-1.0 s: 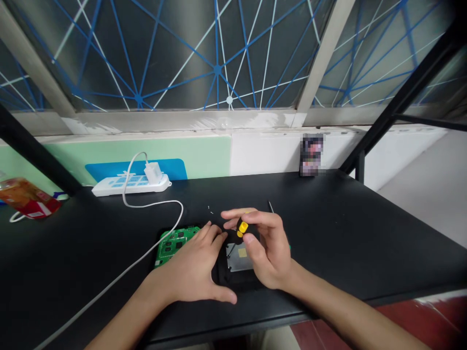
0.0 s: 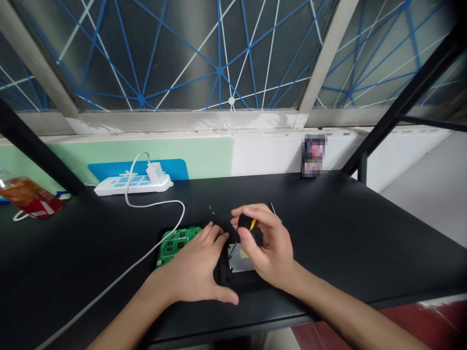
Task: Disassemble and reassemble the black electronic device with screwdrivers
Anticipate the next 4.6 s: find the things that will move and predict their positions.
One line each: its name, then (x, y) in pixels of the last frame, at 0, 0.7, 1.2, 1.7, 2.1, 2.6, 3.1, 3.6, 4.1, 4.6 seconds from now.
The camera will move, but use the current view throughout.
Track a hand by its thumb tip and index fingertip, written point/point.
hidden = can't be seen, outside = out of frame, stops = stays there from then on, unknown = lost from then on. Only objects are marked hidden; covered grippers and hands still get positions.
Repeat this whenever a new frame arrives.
black and yellow screwdriver: (244, 227) (245, 225) (256, 202) (265, 191) (264, 192) (268, 191) (273, 189) (276, 194) (271, 212) (268, 227)
left hand: (241, 305)/(240, 237) (240, 306)/(239, 235) (241, 306)/(235, 240) (239, 308)/(235, 237) (245, 264)/(240, 230) (258, 243)/(253, 220) (257, 241)/(252, 220) (252, 239)/(248, 220) (244, 234)/(239, 216) (237, 271)/(235, 232)
right hand: (242, 231)/(243, 212) (244, 230)/(245, 206) (265, 194)/(270, 175) (274, 181)/(280, 170) (271, 185)/(277, 173) (275, 184)/(280, 170) (281, 179)/(286, 168) (278, 179)/(283, 165) (260, 193)/(260, 187) (256, 207)/(256, 202)

